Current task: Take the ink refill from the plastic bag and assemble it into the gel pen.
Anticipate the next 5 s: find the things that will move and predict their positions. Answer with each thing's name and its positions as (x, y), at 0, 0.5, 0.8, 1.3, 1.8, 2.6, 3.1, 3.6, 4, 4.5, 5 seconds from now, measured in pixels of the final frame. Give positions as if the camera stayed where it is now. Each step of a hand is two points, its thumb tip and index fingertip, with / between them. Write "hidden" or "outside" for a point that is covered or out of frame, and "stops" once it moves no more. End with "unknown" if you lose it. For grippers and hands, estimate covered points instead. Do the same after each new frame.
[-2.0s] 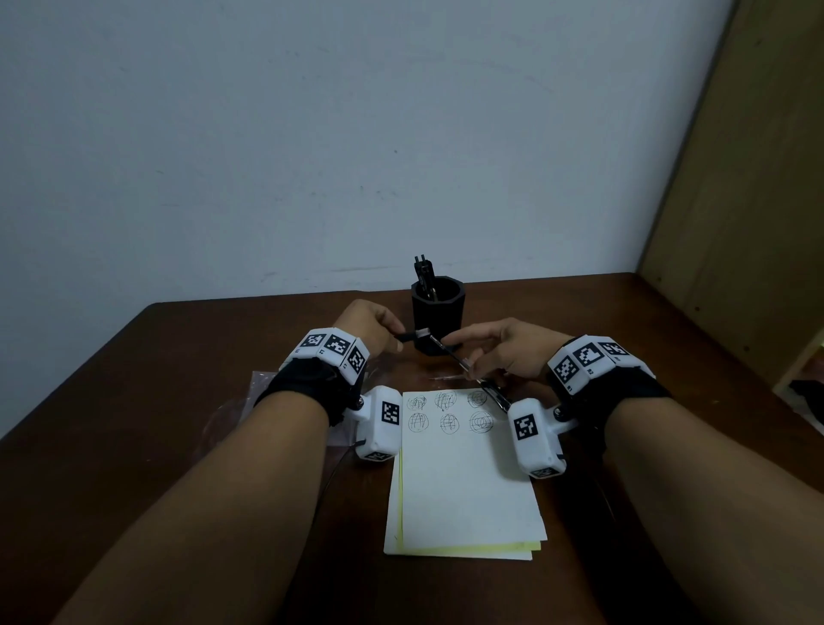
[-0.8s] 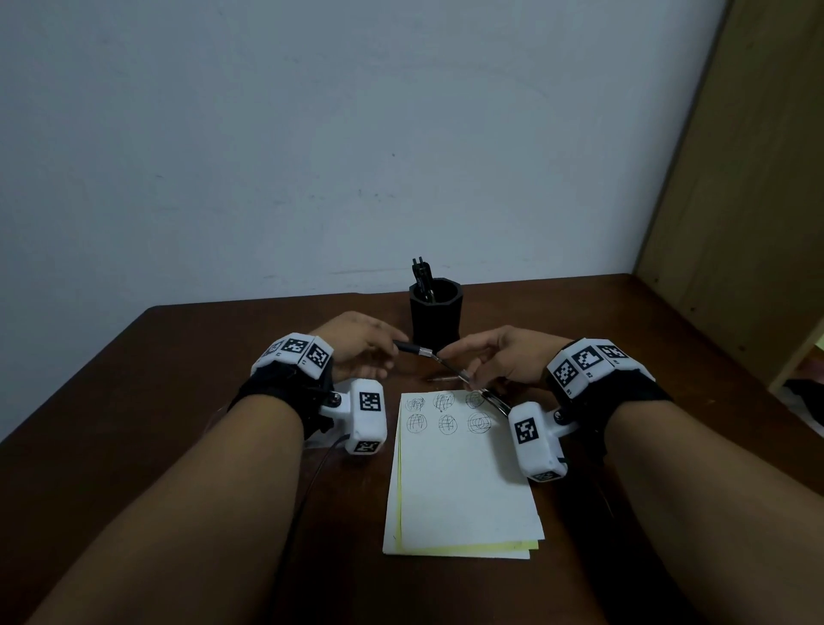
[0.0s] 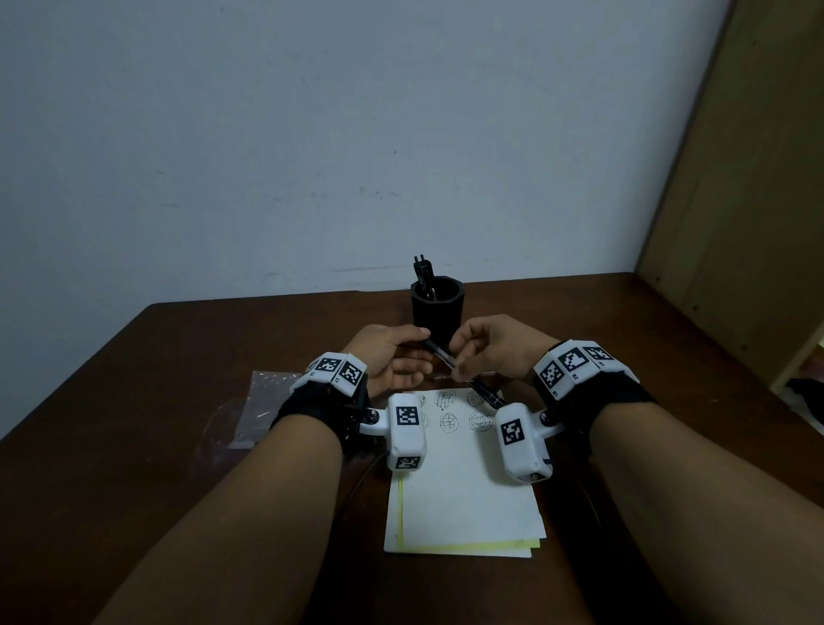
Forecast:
black gel pen: (457, 369) (457, 368) (458, 366) (456, 360) (453, 349) (453, 348) (454, 348) (449, 347) (446, 335) (460, 332) (462, 330)
right hand: (458, 380)/(455, 354) (456, 384)/(456, 354) (456, 380)/(458, 350) (458, 360)/(453, 345) (455, 357)/(451, 341) (452, 361)/(449, 338) (452, 361)/(449, 338) (449, 352)/(455, 355) (448, 334)/(458, 340) (469, 307)/(478, 318) (500, 291)/(464, 317)

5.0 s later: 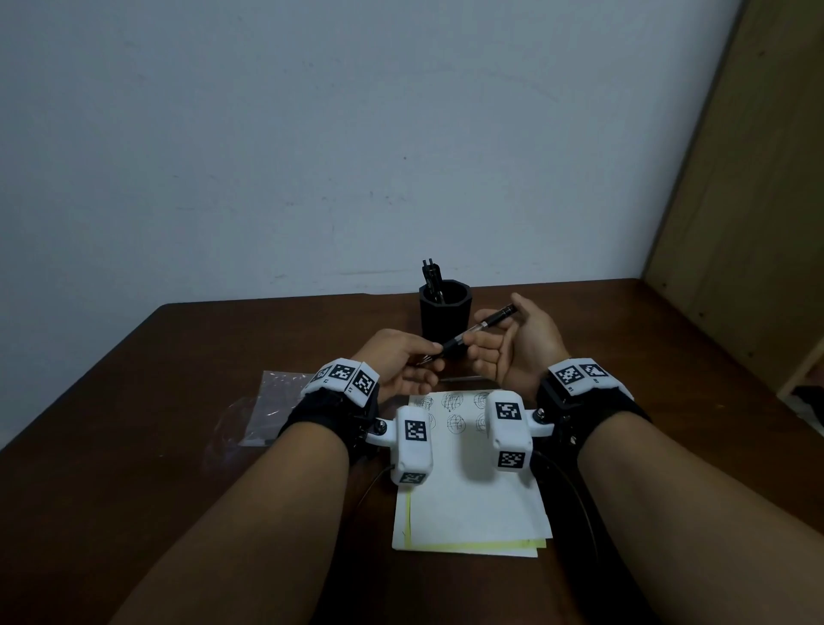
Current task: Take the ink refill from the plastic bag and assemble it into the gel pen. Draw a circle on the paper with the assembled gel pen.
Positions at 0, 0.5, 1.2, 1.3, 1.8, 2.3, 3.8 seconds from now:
black gel pen: (470, 332) (471, 354) (468, 376) (467, 379) (468, 381) (460, 387) (467, 383)
left hand: (440, 351)/(443, 357) (446, 361)/(446, 375) (422, 396)/(430, 387) (421, 407)/(430, 392) (426, 431)/(438, 402) stops
right hand: (508, 295)/(472, 320) (461, 342)/(459, 361) (432, 407)/(449, 404) (432, 414)/(454, 404) (434, 415)/(454, 406) (428, 425)/(443, 419) (439, 423)/(455, 413)

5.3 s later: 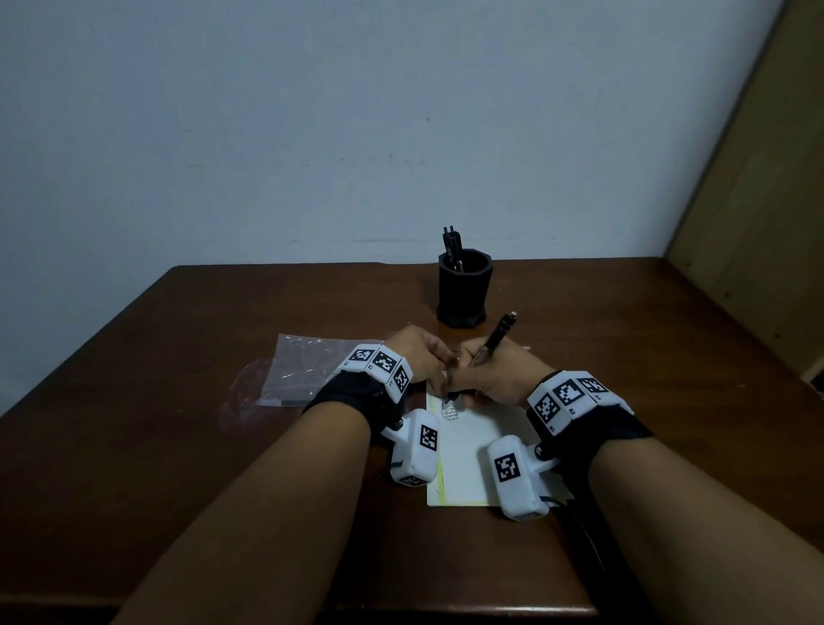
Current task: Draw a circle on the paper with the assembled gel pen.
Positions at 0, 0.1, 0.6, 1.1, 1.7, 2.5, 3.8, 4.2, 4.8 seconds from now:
black gel pen: (484, 353) (487, 353) (485, 354) (479, 358) (522, 326) (488, 329) (483, 310) (482, 335) (478, 355)
left hand: (441, 394)/(456, 369) (445, 397)/(457, 370) (443, 398)/(457, 369) (438, 395)/(455, 370) (465, 334)/(465, 350) (449, 327)/(452, 349) (442, 336)/(440, 325) (438, 347)/(440, 336) (434, 358)/(431, 352)
right hand: (447, 387)/(469, 378) (452, 385)/(475, 375) (450, 394)/(469, 385) (446, 400)/(465, 391) (468, 322)/(480, 336) (540, 304)/(498, 316) (495, 298)/(501, 305) (512, 344)/(517, 333) (515, 361)/(515, 356)

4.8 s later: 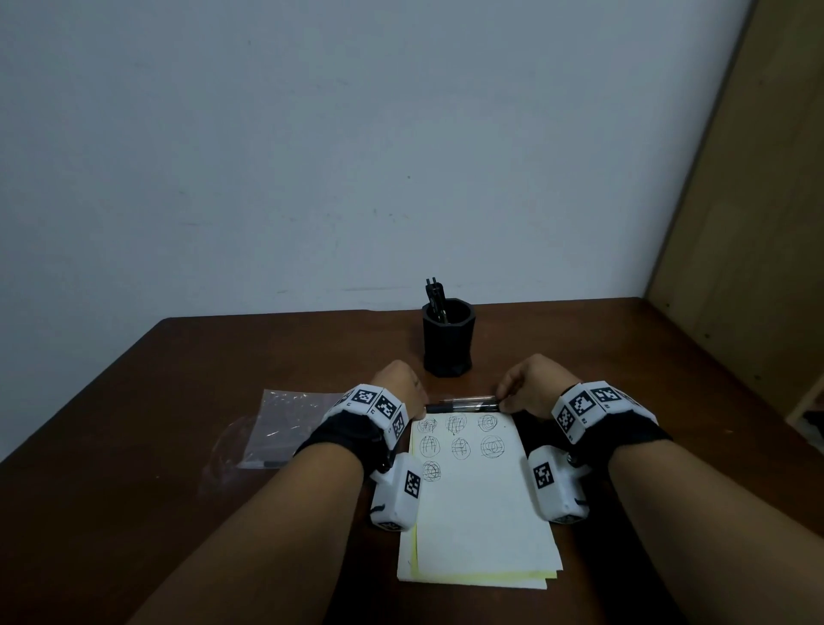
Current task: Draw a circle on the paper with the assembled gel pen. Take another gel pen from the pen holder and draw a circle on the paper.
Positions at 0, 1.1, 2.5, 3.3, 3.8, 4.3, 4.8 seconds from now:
black gel pen: (439, 300) (439, 300) (472, 268) (467, 331) (491, 402) (500, 412) (500, 414)
left hand: (419, 409)/(417, 402) (442, 280)/(434, 287) (469, 263)/(467, 271) (471, 329)/(468, 336) (449, 400)/(446, 411) (452, 434)/(445, 427) (449, 447)/(445, 426)
right hand: (501, 410)/(500, 406) (453, 291)/(456, 283) (479, 241)/(481, 211) (456, 299)/(463, 313) (460, 417)/(478, 420) (468, 439)/(492, 434) (467, 442)/(491, 436)

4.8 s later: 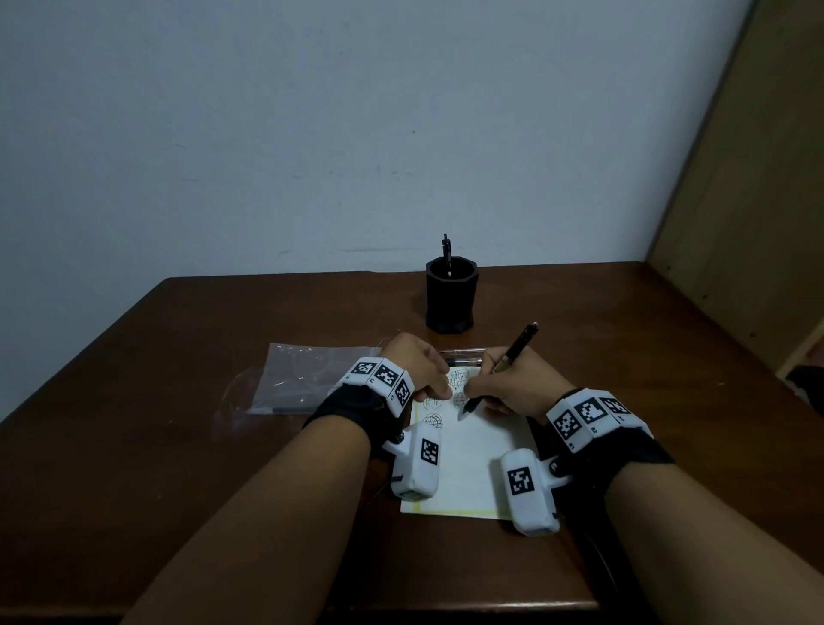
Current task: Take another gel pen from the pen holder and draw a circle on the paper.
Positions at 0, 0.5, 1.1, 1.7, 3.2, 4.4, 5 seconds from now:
black gel pen: (501, 365) (505, 362) (496, 367) (496, 369) (486, 349) (475, 358) (475, 359)
left hand: (450, 397)/(447, 378) (449, 396)/(444, 378) (449, 395)/(444, 377) (451, 394)/(444, 376) (438, 339)/(439, 367) (428, 347)/(420, 366) (431, 354)/(423, 368)
right hand: (468, 391)/(492, 384) (473, 390)/(497, 383) (463, 394)/(484, 390) (463, 397)/(481, 395) (539, 329)/(490, 342) (492, 349)/(488, 355) (493, 348)/(491, 356)

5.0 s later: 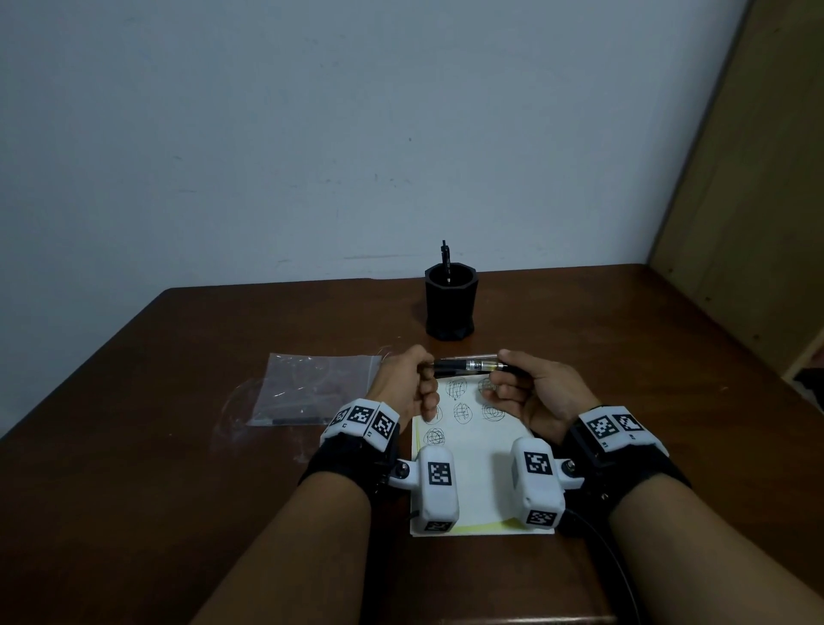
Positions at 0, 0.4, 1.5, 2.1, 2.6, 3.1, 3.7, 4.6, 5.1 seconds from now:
black gel pen: (476, 366) (476, 366) (477, 367) (478, 367) (478, 365) (490, 358) (493, 357) (493, 354) (482, 338)
left hand: (431, 361)/(424, 376) (431, 356)/(428, 376) (431, 361)/(424, 376) (433, 360)/(427, 378) (424, 355)/(418, 377) (414, 350)/(414, 367) (428, 379)/(426, 374) (426, 335)/(428, 350) (425, 326)/(424, 343)
right hand: (494, 355)/(493, 363) (495, 356)/(493, 363) (496, 356)/(493, 364) (495, 356)/(494, 363) (499, 355)/(498, 363) (513, 349)/(515, 361) (517, 349)/(519, 361) (513, 343)/(517, 354) (506, 332)/(506, 340)

